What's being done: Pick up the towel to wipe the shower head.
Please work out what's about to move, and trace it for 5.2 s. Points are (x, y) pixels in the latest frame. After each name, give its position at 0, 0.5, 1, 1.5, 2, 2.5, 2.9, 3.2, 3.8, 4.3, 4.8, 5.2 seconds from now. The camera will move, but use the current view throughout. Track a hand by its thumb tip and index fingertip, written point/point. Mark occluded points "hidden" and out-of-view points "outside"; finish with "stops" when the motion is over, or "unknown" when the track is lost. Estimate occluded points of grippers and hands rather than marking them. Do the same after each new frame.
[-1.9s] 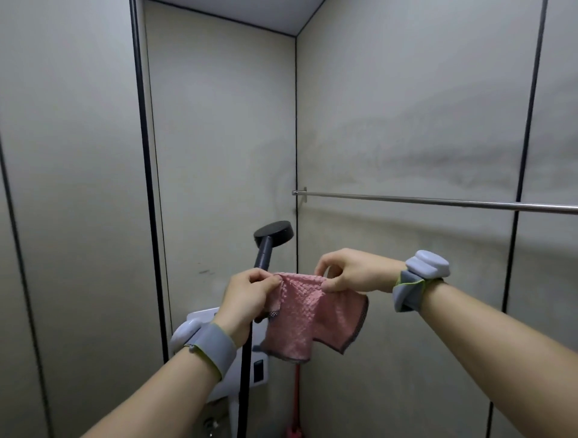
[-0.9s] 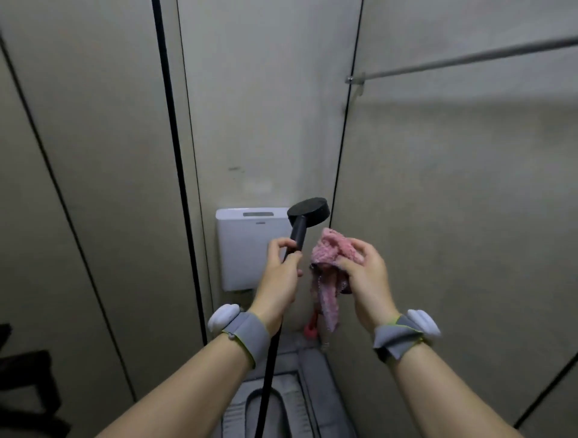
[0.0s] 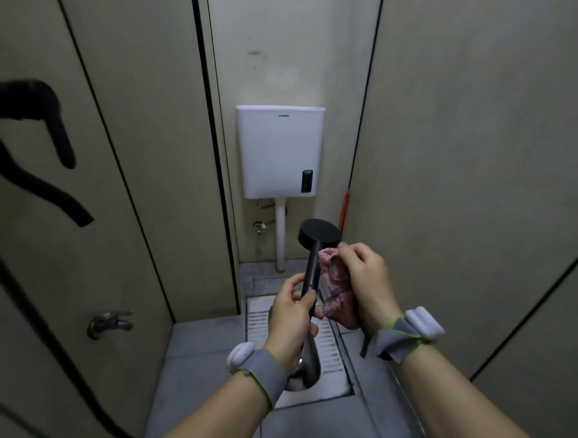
pink towel with gray trim: (337, 287) (350, 308) (354, 312) (343, 358) (343, 384) (355, 401) (343, 393) (375, 384) (355, 254) (361, 310) (357, 340) (340, 396)
black handheld shower head: (314, 260) (333, 269) (337, 277) (333, 279) (324, 260) (312, 271) (317, 262) (310, 261) (341, 267) (346, 270) (343, 264) (326, 262)
left hand: (313, 291)/(310, 275) (317, 303)/(332, 282) (312, 293)/(333, 293) (294, 291)/(341, 302) (286, 273)/(323, 280) (305, 267)/(323, 281) (307, 259)/(326, 273) (308, 269)/(321, 285) (325, 276)/(337, 293) (315, 264)/(347, 290) (306, 253)/(351, 286) (308, 254)/(330, 283)
right hand: (338, 247)/(338, 259) (351, 268)/(336, 260) (352, 262)/(331, 251) (332, 311)/(312, 304) (333, 336)/(309, 328) (353, 351)/(324, 346) (335, 345)/(330, 342) (368, 343)/(359, 334) (356, 256)/(345, 245) (357, 257)/(342, 249) (347, 288)/(325, 281) (335, 340)/(313, 332)

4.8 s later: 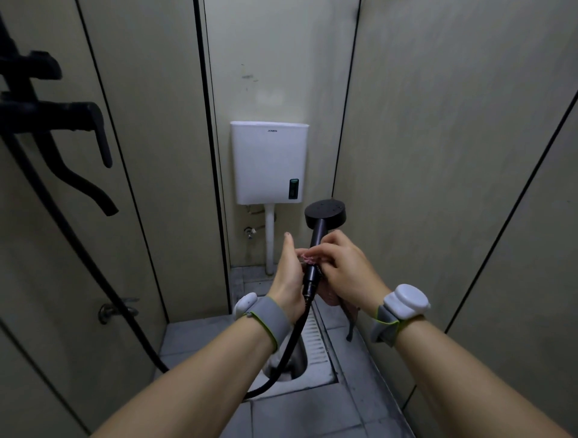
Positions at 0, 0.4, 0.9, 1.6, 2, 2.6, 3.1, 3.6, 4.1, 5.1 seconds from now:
pink towel with gray trim: (329, 295) (316, 333) (327, 267) (320, 246) (324, 250) (327, 284) (328, 289) (324, 278) (312, 236) (319, 261)
black handheld shower head: (318, 239) (306, 239) (315, 239) (316, 243) (317, 244) (316, 244) (317, 250) (310, 240) (306, 237) (301, 241)
left hand: (291, 232)/(324, 255) (292, 233)/(310, 256) (304, 261)/(310, 260) (306, 262)/(315, 259) (307, 264)/(316, 261) (304, 262)/(314, 259) (305, 268)/(316, 268) (297, 259)/(307, 260) (297, 258)/(309, 260) (289, 263)/(301, 259)
right hand: (321, 257)/(305, 253) (313, 295)/(296, 289) (331, 235)/(321, 222) (329, 247)/(319, 232) (333, 250)/(319, 235) (321, 232)/(326, 245) (326, 243)/(326, 253) (325, 239)/(323, 245) (315, 235)/(306, 231) (313, 233)/(310, 228)

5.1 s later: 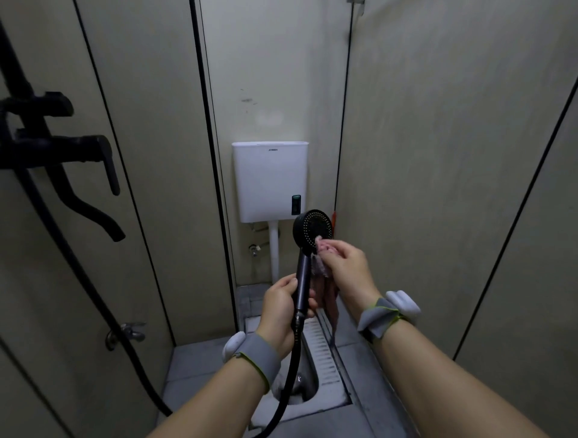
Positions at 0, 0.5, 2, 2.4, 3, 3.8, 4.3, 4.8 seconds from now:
pink towel with gray trim: (324, 278) (304, 257) (309, 270) (312, 306) (333, 289) (342, 307) (351, 298) (367, 310)
black handheld shower head: (305, 258) (298, 251) (297, 255) (297, 261) (312, 280) (316, 292) (313, 301) (311, 311)
left hand: (295, 281)/(306, 276) (297, 264)/(309, 257) (296, 275)/(309, 266) (295, 278)/(307, 272) (301, 293)/(309, 296) (301, 307)/(311, 310) (291, 314)/(306, 310) (286, 325)/(301, 313)
right hand: (317, 249)/(313, 245) (307, 265)/(299, 251) (316, 259)/(304, 248) (316, 287)/(301, 277) (328, 249)/(326, 246) (333, 275)/(330, 275) (347, 255)/(342, 253) (358, 265)/(347, 266)

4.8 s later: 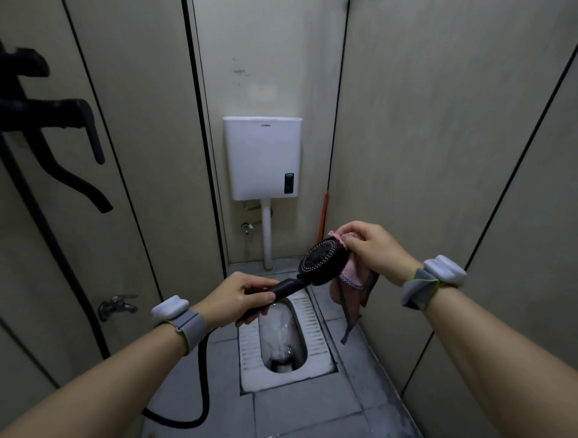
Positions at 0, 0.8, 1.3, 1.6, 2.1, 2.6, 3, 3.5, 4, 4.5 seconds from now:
pink towel with gray trim: (353, 280) (354, 278) (343, 275) (334, 272) (328, 273) (322, 290) (321, 312) (335, 259) (340, 287) (335, 285)
black handheld shower head: (299, 281) (295, 263) (296, 260) (297, 254) (304, 256) (308, 264) (303, 260) (312, 257) (314, 270) (309, 271)
left hand: (274, 294)/(288, 283) (280, 281)/(279, 269) (283, 278)/(279, 273) (291, 271)/(281, 272) (300, 276)/(295, 274) (312, 277)/(303, 277) (285, 258)/(306, 279) (298, 282)/(304, 275) (297, 292)/(302, 279) (301, 290)/(299, 279)
right hand: (346, 238)/(335, 239) (349, 245)/(346, 241) (342, 233)/(342, 235) (335, 234)/(332, 232) (330, 237)/(328, 231) (318, 255)/(309, 249) (306, 279)/(294, 278) (340, 235)/(328, 231) (341, 268)/(329, 268) (332, 259)/(327, 251)

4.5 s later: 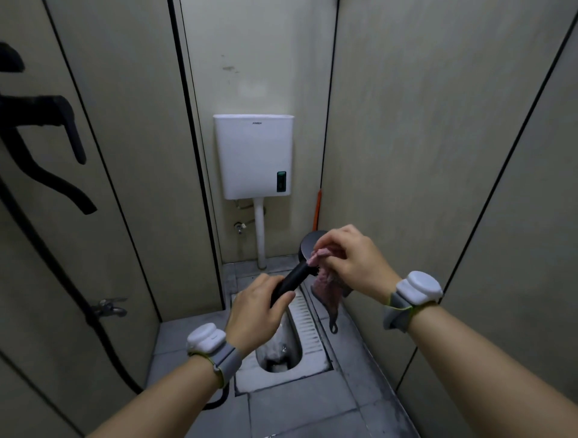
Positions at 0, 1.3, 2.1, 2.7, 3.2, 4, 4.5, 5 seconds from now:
pink towel with gray trim: (327, 284) (332, 264) (322, 286) (309, 255) (309, 255) (324, 275) (332, 247) (316, 257)
black handheld shower head: (301, 271) (298, 273) (291, 278) (295, 283) (291, 283) (276, 275) (282, 275) (300, 275)
left hand: (292, 290)/(290, 279) (288, 295)/(286, 284) (281, 299)/(281, 289) (283, 303)/(282, 291) (278, 303)/(280, 289) (267, 296)/(267, 288) (273, 286)/(282, 292) (295, 283)/(304, 293)
right hand: (323, 258)/(318, 250) (337, 240)/(329, 232) (329, 273)/(308, 264) (319, 237)/(310, 226) (322, 244)/(311, 233) (339, 270)/(322, 264) (347, 248)/(330, 236) (314, 237)/(317, 232)

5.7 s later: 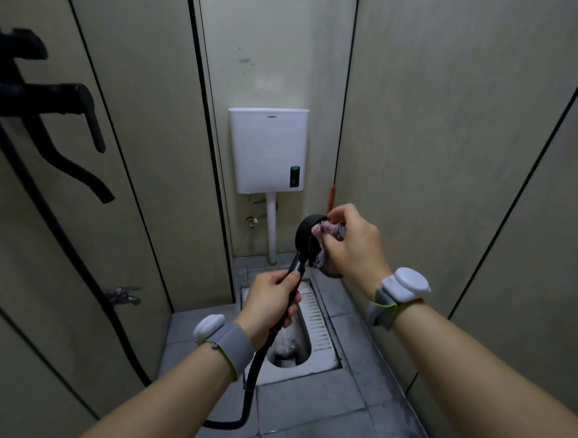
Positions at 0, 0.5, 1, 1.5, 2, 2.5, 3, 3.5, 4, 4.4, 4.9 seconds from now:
pink towel with gray trim: (326, 242) (323, 282) (324, 282) (322, 269) (340, 241) (338, 239) (337, 256) (334, 291) (318, 231) (321, 231) (348, 233)
black handheld shower head: (300, 262) (297, 263) (295, 262) (292, 270) (293, 273) (300, 270) (301, 265) (293, 264) (299, 270) (302, 261) (291, 261)
left hand: (296, 273)/(306, 280) (293, 271)/(303, 280) (292, 270)/(300, 280) (288, 275)/(296, 289) (287, 279)/(295, 293) (294, 278)/(299, 291) (295, 274)/(302, 287) (287, 273)/(297, 287) (293, 277)/(304, 292) (295, 268)/(308, 284) (285, 265)/(299, 280)
right hand: (321, 228)/(328, 223) (318, 256)/(312, 256) (320, 259)/(316, 257) (329, 267)/(320, 263) (341, 233)/(340, 234) (348, 231)/(336, 226) (348, 247)/(345, 241) (326, 271)/(322, 268) (327, 237)/(320, 229) (317, 238)/(317, 224) (349, 228)/(349, 218)

